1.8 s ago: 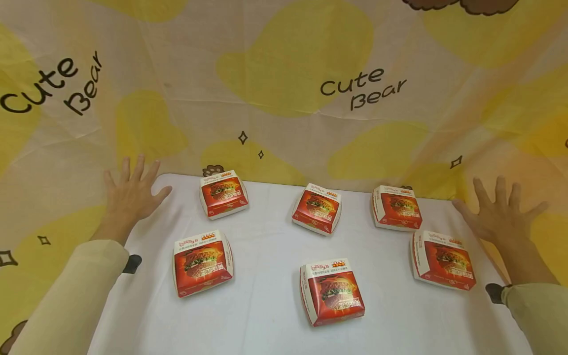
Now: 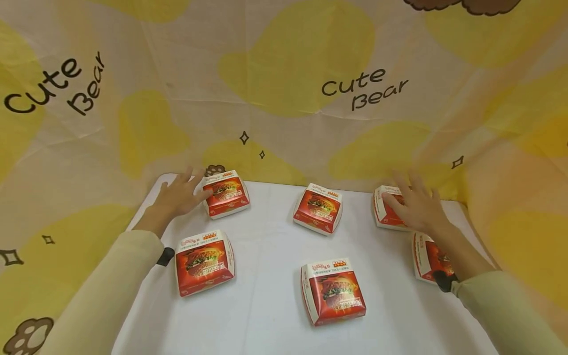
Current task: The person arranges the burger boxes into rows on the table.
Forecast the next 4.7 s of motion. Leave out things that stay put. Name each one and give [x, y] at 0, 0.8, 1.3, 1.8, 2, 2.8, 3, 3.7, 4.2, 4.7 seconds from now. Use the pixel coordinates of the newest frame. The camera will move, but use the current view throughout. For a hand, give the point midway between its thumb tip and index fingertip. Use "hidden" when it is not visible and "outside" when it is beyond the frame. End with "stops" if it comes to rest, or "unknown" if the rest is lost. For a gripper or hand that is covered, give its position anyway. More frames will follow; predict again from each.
red and white burger box: [225, 195] [226, 196] [234, 200] [246, 205] [249, 207] [258, 215] [259, 215] [263, 219] stops
left hand: [203, 181] [212, 189] [221, 192] [234, 198] [237, 199] [245, 207] [246, 208] [249, 210] [252, 212] [251, 214]
right hand: [386, 182] [350, 184] [333, 186] [314, 190] [307, 191] [280, 205] [276, 211] [272, 225] stops

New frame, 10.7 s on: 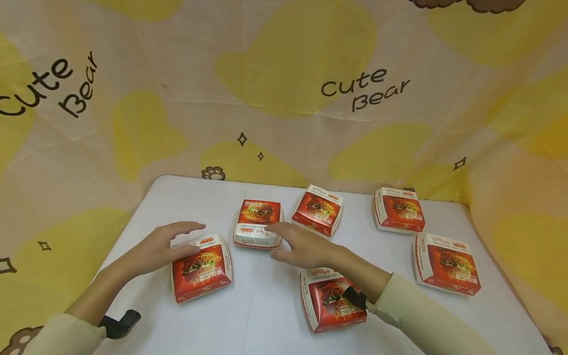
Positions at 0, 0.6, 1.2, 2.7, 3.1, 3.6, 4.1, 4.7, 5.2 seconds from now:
red and white burger box: [201, 268] [201, 268] [204, 275] [229, 293] [234, 294] [238, 293] [242, 295] [247, 292] [247, 292]
left hand: [200, 239] [193, 253] [198, 259] [217, 272] [223, 277] [225, 277] [231, 281] stops
right hand: [264, 241] [257, 248] [248, 256] [242, 289] [247, 285] [255, 286] [254, 281] [258, 284] [257, 286]

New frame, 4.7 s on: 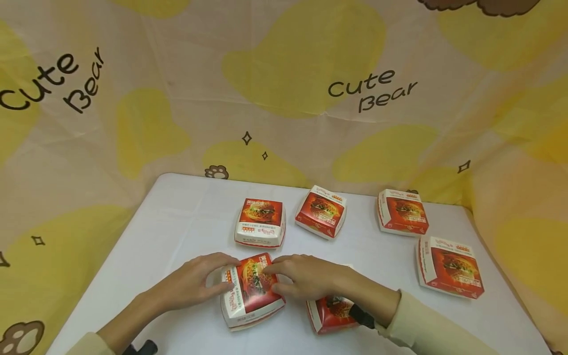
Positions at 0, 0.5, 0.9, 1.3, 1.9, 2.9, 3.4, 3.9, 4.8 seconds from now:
left hand: [235, 277] [238, 279] [237, 277] [237, 278] [237, 279] [235, 276] [238, 267] [261, 223] [303, 209]
right hand: [263, 283] [261, 285] [261, 289] [263, 287] [264, 283] [266, 282] [284, 261] [319, 211] [330, 207]

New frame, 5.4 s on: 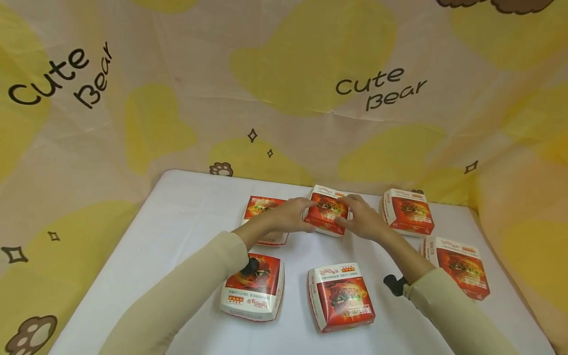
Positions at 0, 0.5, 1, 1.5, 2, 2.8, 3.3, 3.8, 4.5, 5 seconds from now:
red and white burger box: [327, 210] [326, 213] [325, 219] [325, 223] [326, 225] [327, 227] stops
left hand: [314, 216] [316, 220] [316, 226] [316, 226] [317, 228] [314, 222] [313, 228] [315, 222] [317, 226] [316, 233]
right hand: [333, 210] [332, 213] [331, 218] [331, 222] [337, 216] stops

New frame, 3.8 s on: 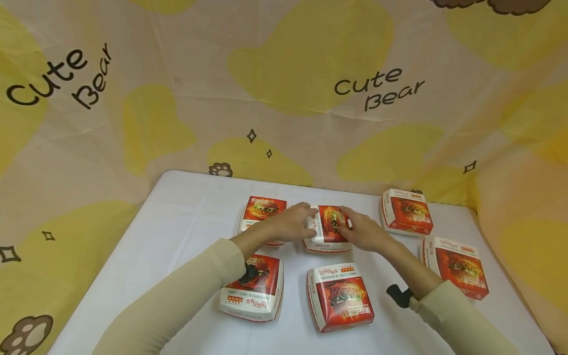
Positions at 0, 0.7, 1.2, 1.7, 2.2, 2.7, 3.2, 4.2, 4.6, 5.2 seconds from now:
left hand: [314, 222] [316, 226] [315, 233] [315, 230] [315, 224] [314, 225] [313, 225] [327, 268] [327, 285] [324, 291]
right hand: [335, 217] [338, 221] [337, 220] [339, 222] [336, 222] [333, 221] [333, 219] [350, 251] [346, 273] [341, 276]

